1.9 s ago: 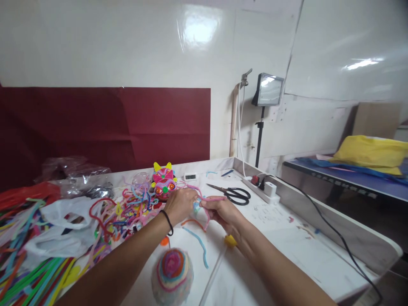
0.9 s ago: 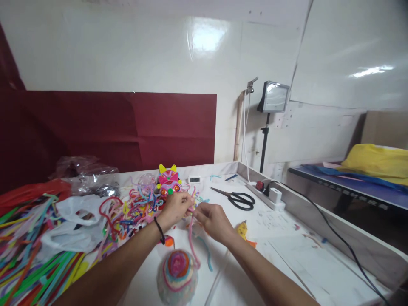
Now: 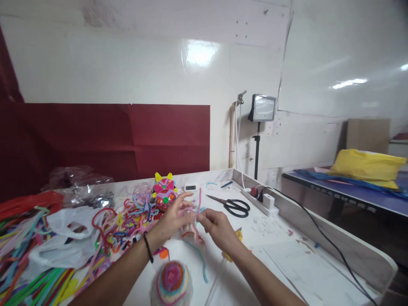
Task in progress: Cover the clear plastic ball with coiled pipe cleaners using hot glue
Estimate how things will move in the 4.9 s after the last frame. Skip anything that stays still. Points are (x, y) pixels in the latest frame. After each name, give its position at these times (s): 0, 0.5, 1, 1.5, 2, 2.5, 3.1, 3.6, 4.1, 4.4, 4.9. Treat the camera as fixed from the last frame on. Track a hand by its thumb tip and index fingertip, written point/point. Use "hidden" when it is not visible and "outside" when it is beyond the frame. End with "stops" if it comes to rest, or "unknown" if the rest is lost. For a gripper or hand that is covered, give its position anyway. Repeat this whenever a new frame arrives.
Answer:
pink pipe cleaner: (196, 218) (194, 232) (188, 234) (198, 233) (197, 227) (191, 234) (193, 214) (194, 233) (186, 242) (187, 241) (192, 237)
left hand: (195, 213)/(192, 196) (196, 225)/(199, 215) (190, 222)/(197, 219) (197, 223)/(197, 221) (198, 219)/(192, 231) (188, 214)/(189, 221) (189, 216)/(189, 226) (192, 213)/(192, 216) (192, 226)/(194, 223) (192, 226)/(198, 226) (195, 226)/(202, 220)
right hand: (198, 215)/(203, 227) (196, 218)/(201, 229) (189, 217)/(189, 221) (200, 211)/(201, 223) (199, 210)/(201, 219) (191, 211)/(195, 220) (193, 204)/(196, 215) (193, 212)/(196, 219) (192, 219)/(197, 225) (193, 227)/(199, 222) (194, 234)/(200, 224)

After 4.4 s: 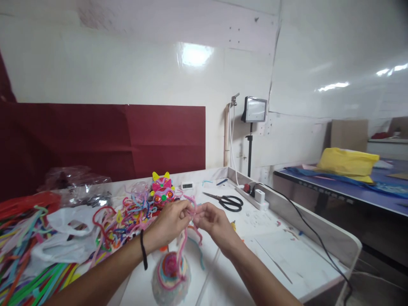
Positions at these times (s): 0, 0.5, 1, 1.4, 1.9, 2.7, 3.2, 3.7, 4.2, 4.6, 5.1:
pink pipe cleaner: (186, 231) (190, 228) (197, 219) (199, 224) (197, 230) (180, 247) (182, 243) (180, 244) (176, 255) (176, 260) (185, 261)
left hand: (190, 218)/(195, 218) (192, 219)/(199, 213) (189, 217)/(192, 224) (195, 223)/(191, 235) (191, 223)/(191, 235) (192, 221)/(184, 227) (195, 219)/(188, 227) (196, 221)/(190, 227) (193, 241)/(188, 247) (194, 239)/(187, 245) (201, 240)/(196, 239)
right hand: (191, 218)/(196, 215) (192, 224)/(197, 216) (193, 221)/(196, 227) (198, 232)/(201, 234) (193, 215)/(196, 226) (189, 228)/(191, 235) (187, 231)/(193, 227) (185, 232)/(189, 230) (199, 242)/(195, 252) (199, 248)/(199, 258) (193, 250)/(199, 261)

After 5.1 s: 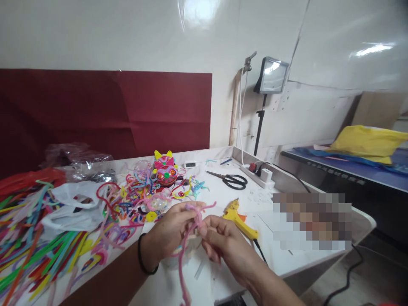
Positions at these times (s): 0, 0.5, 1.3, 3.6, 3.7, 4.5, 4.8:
pink pipe cleaner: (186, 235) (194, 215) (204, 204) (214, 234) (200, 212) (176, 203) (173, 205)
left hand: (203, 216)/(198, 215) (204, 190)/(195, 195) (195, 176)/(204, 179) (191, 188)/(190, 191) (192, 192)/(190, 204) (173, 204)/(174, 209) (170, 200)/(169, 206)
right hand: (195, 226)/(201, 235) (195, 221)/(200, 237) (208, 215)/(203, 226) (221, 236)/(218, 241) (215, 217)/(211, 219) (183, 203)/(180, 202) (181, 207)/(182, 213)

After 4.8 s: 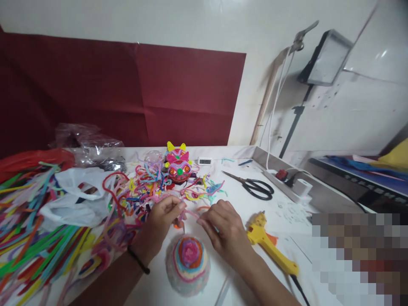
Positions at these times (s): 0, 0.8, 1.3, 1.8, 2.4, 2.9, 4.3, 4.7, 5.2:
pink pipe cleaner: (191, 213) (201, 211) (201, 212) (200, 222) (203, 224) (204, 220) (202, 212) (209, 215) (211, 211)
left hand: (187, 206)/(184, 213) (195, 205)/(195, 215) (191, 217)/(198, 223) (196, 234)/(205, 234) (196, 229)/(198, 235) (195, 224)/(197, 234) (188, 212)/(186, 225) (196, 221)/(190, 233) (195, 220)/(187, 231)
right hand: (200, 218)/(201, 225) (209, 212)/(205, 213) (207, 218)/(201, 211) (204, 221)/(203, 230) (213, 215)/(211, 225) (216, 213)/(213, 221) (212, 209)/(205, 213) (219, 202)/(215, 207) (231, 195)/(226, 197)

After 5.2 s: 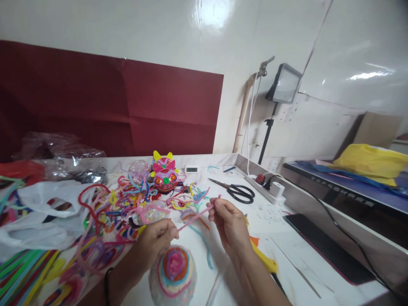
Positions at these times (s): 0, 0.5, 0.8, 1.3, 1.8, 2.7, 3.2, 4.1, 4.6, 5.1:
pink pipe cleaner: (196, 218) (193, 214) (195, 217) (191, 212) (190, 213) (186, 212) (191, 213) (205, 223) (209, 222) (209, 222)
clear plastic ball with colorful coils: (173, 275) (173, 275) (173, 275) (173, 275) (173, 275) (173, 275) (173, 275) (178, 271) (179, 265) (179, 260)
yellow hot glue gun: (256, 249) (256, 249) (256, 249) (256, 249) (256, 249) (256, 249) (256, 249) (256, 249) (256, 249) (241, 237)
left hand: (180, 228)/(172, 242) (167, 224)/(172, 232) (168, 227)/(174, 237) (167, 218)/(171, 222) (163, 217)/(166, 224) (160, 214)/(159, 223) (164, 217)/(164, 225) (174, 302)/(184, 249) (174, 285)/(185, 233) (173, 282)/(184, 228)
right hand: (214, 200)/(210, 202) (216, 199)/(217, 202) (219, 200)/(221, 204) (219, 199)/(222, 202) (218, 204)/(220, 207) (215, 203)/(217, 209) (220, 200)/(223, 204) (236, 236)/(227, 234) (231, 254)/(225, 250) (256, 252)/(247, 230)

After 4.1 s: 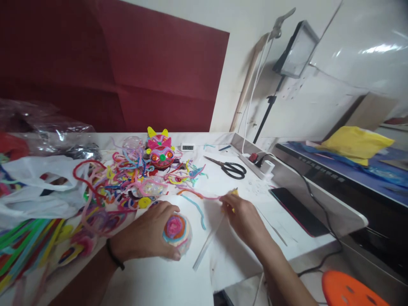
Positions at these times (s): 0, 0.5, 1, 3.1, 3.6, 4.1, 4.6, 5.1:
clear plastic ball with colorful coils: (176, 233) (177, 228) (176, 225) (184, 223) stops
yellow hot glue gun: (235, 196) (235, 196) (232, 206) (222, 259) (221, 258) (222, 256) (225, 249) (226, 249)
left hand: (173, 254)/(181, 217) (172, 243)/(181, 205) (172, 241)/(180, 200) (180, 234)/(187, 207) stops
right hand: (226, 205)/(219, 204) (221, 219)/(216, 216) (242, 217)/(236, 201) (224, 282)/(220, 257) (220, 280)/(219, 255) (223, 278)/(217, 255) (227, 270)/(221, 249) (227, 271)/(219, 250)

